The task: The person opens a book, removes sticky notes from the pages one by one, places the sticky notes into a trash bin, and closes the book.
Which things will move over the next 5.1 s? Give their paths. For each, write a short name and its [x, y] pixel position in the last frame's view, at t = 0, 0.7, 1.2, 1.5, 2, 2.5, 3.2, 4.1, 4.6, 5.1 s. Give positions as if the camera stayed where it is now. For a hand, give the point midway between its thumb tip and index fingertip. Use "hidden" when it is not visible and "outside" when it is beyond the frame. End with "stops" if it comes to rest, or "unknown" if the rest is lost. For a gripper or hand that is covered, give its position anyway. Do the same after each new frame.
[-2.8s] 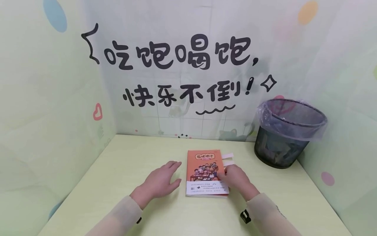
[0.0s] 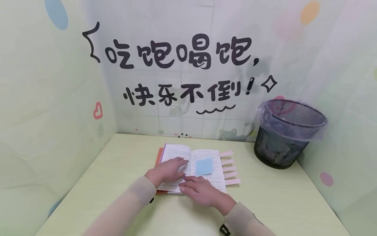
blue square sticky note: [204, 167] [203, 166] [204, 166] [204, 167] [204, 167] [204, 164] [223, 139] [295, 108] hidden hidden
left hand: [182, 168] [184, 176] unknown
right hand: [176, 186] [195, 173] [206, 173] [206, 173] [206, 171] [208, 167] [227, 143] [299, 114] [276, 120] [234, 146]

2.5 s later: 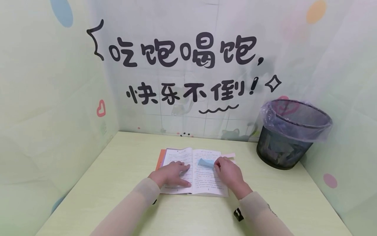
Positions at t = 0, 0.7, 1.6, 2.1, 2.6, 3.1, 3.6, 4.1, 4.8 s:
blue square sticky note: [206, 163] [226, 139] [299, 108] hidden hidden hidden hidden hidden hidden
right hand: [211, 167] [230, 143] [303, 115] [280, 120] [237, 146] [227, 151] [226, 154] [224, 154] [224, 156]

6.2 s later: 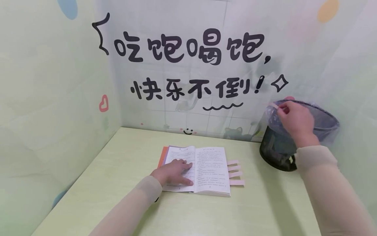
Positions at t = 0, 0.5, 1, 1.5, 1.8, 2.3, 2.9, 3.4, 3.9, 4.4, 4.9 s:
pink sticky tab: [275, 106] [299, 121] hidden hidden hidden hidden hidden hidden hidden hidden hidden
right hand: [274, 110] [304, 112] [262, 119] [223, 152] [220, 165] [217, 171] [218, 171] [217, 169] [217, 169] [215, 156] [211, 151]

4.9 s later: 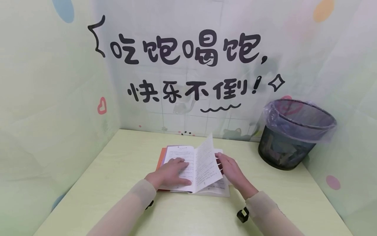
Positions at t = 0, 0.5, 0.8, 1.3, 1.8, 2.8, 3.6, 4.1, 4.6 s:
left hand: [185, 173] [173, 170] [168, 169] [162, 167] [159, 155] [178, 172] stops
right hand: [209, 154] [202, 161] [191, 169] [184, 179] [183, 183] [185, 184] [211, 175] [213, 174] [213, 172]

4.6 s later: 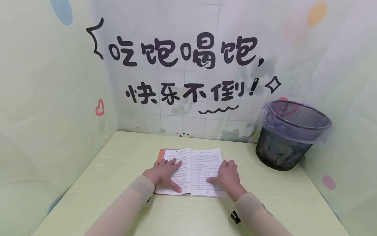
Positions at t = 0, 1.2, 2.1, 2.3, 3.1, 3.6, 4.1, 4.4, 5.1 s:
right hand: [211, 173] [215, 159] [213, 167] [209, 165] [199, 164] [185, 173] [181, 179] [180, 180] [187, 176]

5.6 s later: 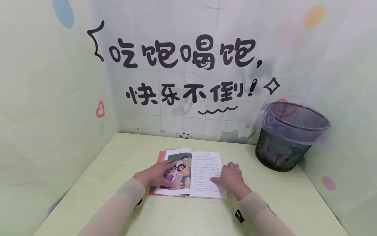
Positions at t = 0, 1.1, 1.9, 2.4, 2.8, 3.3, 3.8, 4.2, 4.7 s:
right hand: [212, 177] [207, 159] [186, 168] [175, 179] [174, 180] [175, 180] [201, 165] [203, 169] [204, 169]

